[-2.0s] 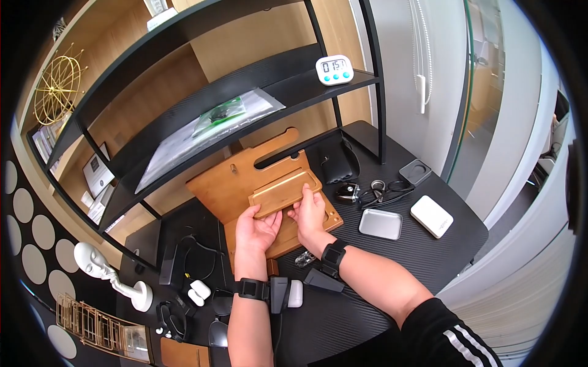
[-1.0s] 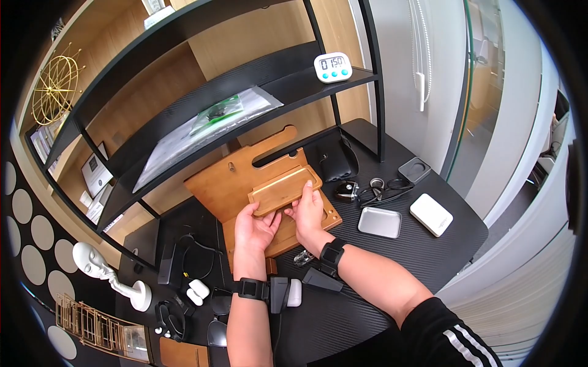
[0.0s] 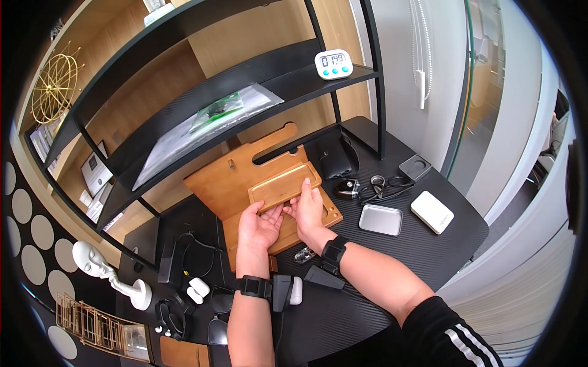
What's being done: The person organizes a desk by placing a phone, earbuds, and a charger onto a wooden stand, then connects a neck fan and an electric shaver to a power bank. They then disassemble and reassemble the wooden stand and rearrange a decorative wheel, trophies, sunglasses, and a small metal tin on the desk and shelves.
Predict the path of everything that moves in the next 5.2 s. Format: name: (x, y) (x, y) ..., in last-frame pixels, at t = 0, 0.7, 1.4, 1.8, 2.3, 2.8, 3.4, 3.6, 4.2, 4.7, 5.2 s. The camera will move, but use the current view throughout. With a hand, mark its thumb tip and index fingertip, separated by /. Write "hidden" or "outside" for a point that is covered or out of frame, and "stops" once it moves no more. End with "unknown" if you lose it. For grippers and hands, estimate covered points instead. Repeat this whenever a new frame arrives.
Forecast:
small notched wooden ledge: (273, 263) (273, 263) (273, 263) (273, 263) (273, 263) (273, 263) (273, 263) (273, 263) (273, 263) (273, 263) (263, 287)
left hand: (259, 201)/(269, 199) (258, 199)/(270, 198) (268, 199)/(273, 198) (263, 199)/(270, 197) (231, 189)/(214, 186) (238, 183)/(231, 158) (285, 171)/(323, 197) (283, 181)/(319, 200) (198, 335)/(188, 343) (183, 342)/(161, 339) (181, 346)/(158, 336)
right hand: (307, 179)/(296, 185) (300, 180)/(295, 187) (295, 184)/(298, 185) (299, 182)/(302, 187) (329, 153)/(328, 158) (238, 181)/(214, 183) (252, 235)/(275, 225) (263, 236)/(285, 219) (301, 277)/(274, 235) (291, 258)/(279, 223) (266, 289)/(266, 269)

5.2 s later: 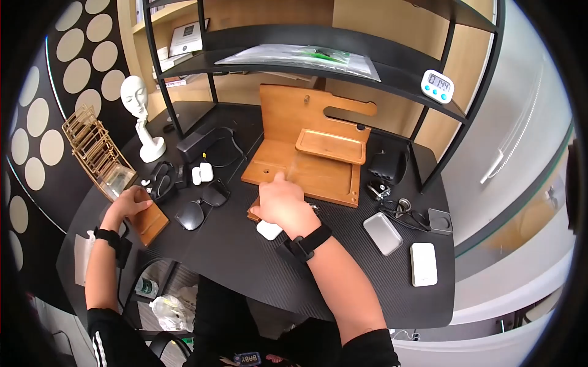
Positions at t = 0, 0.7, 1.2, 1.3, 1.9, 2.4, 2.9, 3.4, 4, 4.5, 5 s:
slotted wooden phone backrest panel: (146, 218) (147, 219) (145, 223) (145, 223) (138, 219) (135, 222) (132, 224) (131, 223) (113, 159) (276, 171) (308, 162)
small notched wooden ledge: (254, 212) (257, 208) (261, 204) (260, 204) hidden hidden hidden (261, 199) (272, 192) (340, 210) (347, 223)
left hand: (151, 207)/(140, 188) (153, 215)/(144, 190) (153, 202)/(144, 187) (152, 203)/(141, 185) (147, 206)/(130, 182) (145, 206)/(138, 191) (143, 207)/(138, 191) (140, 207)/(130, 193) (100, 143)/(84, 111) (243, 144)/(247, 140) (301, 169)/(315, 165)
right hand: (255, 211)/(268, 197) (252, 215)/(265, 197) (252, 215)/(267, 189) (252, 215)/(267, 188) (258, 216)/(266, 187) (265, 216)/(263, 190) (265, 216)/(262, 190) (263, 217)/(260, 189) (268, 202)/(267, 184) (323, 168)/(313, 177) (353, 187)/(337, 186)

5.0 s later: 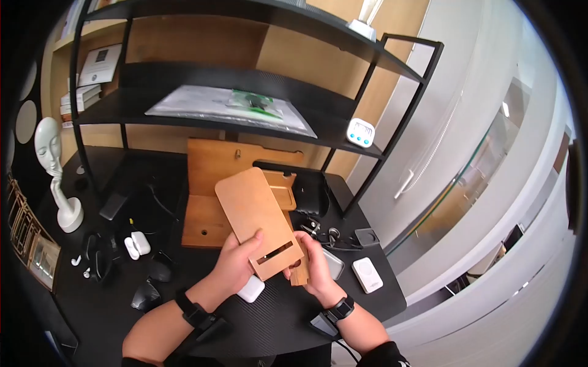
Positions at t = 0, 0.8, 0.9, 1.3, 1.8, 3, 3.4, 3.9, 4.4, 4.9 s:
slotted wooden phone backrest panel: (258, 222) (247, 222) (247, 222) (249, 222) (252, 223) (271, 222) (265, 221) (268, 216) (207, 178) (205, 189)
small notched wooden ledge: (300, 264) (297, 258) (296, 259) (286, 264) (275, 262) (278, 259) (275, 259) (270, 256) (208, 215) (209, 221)
right hand: (306, 237)/(289, 238) (297, 246)/(291, 237) (297, 246)/(292, 238) (296, 248)/(296, 244) (297, 248)/(295, 249) (301, 245)/(301, 250) (290, 247)/(290, 241) (279, 256)/(284, 236) (216, 219)/(227, 197) (222, 226)/(230, 192)

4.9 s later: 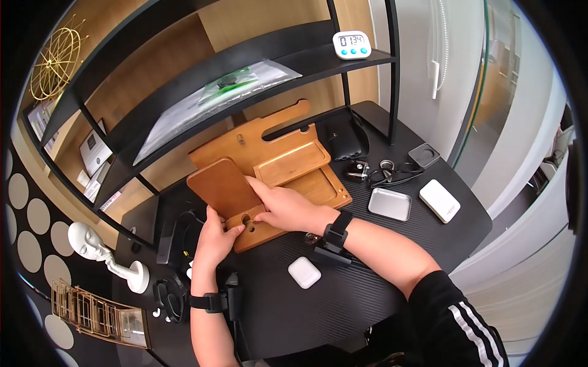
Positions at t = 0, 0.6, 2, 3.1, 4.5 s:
right hand: (259, 218)/(250, 181) (258, 219)/(248, 166) (263, 226)/(260, 199) (261, 225)/(257, 196) (261, 223)/(260, 204)

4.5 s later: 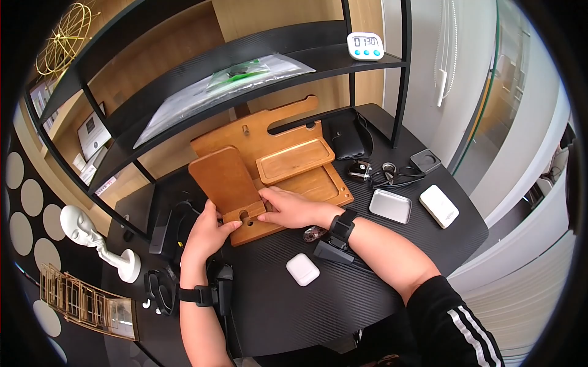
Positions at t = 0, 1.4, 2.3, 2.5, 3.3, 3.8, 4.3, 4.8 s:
slotted wooden phone backrest panel: (226, 182) (226, 186) (233, 171) (235, 165) stops
left hand: (237, 223)/(223, 200) (240, 225)/(224, 212) (232, 214)/(206, 193) (245, 205)/(213, 182) (304, 260)/(299, 228) (329, 286)/(303, 258) outside/(209, 365) outside
right hand: (261, 218)/(260, 198) (259, 217)/(257, 189) (261, 215)/(259, 189) (269, 213)/(269, 197) (255, 262)/(237, 223) (256, 299)/(258, 278) outside/(192, 366) (143, 347)/(144, 339)

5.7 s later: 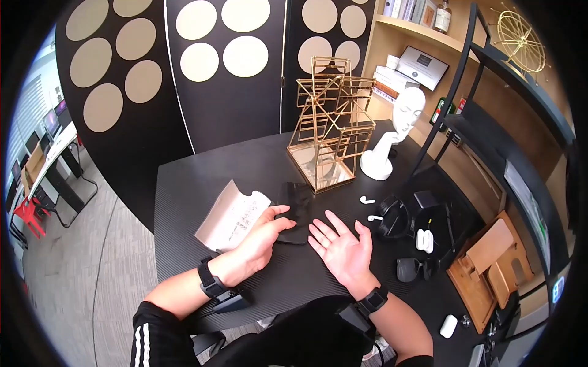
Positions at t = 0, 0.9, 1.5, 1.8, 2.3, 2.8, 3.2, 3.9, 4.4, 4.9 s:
black smartphone: (294, 213) (303, 231) (436, 243) (486, 246) (506, 257) (501, 254) (503, 252) (492, 231) (494, 240) (492, 244)
left hand: (292, 223)/(289, 209) (302, 250)/(305, 231) (428, 281)/(423, 236) (475, 283)/(485, 245) (505, 281)/(510, 261) (508, 258)/(502, 260) (512, 230)/(513, 261) (501, 237)/(494, 248) (498, 244)/(495, 237) (497, 255)/(499, 232)
right hand: (358, 221)/(326, 212) (321, 246)/(309, 232) (454, 280)/(463, 238) (490, 291)/(508, 246) (502, 292)/(514, 266) (495, 293)/(511, 262) (488, 309)/(503, 268) (488, 273)/(487, 261) (497, 263)/(499, 261) (496, 260)/(499, 259)

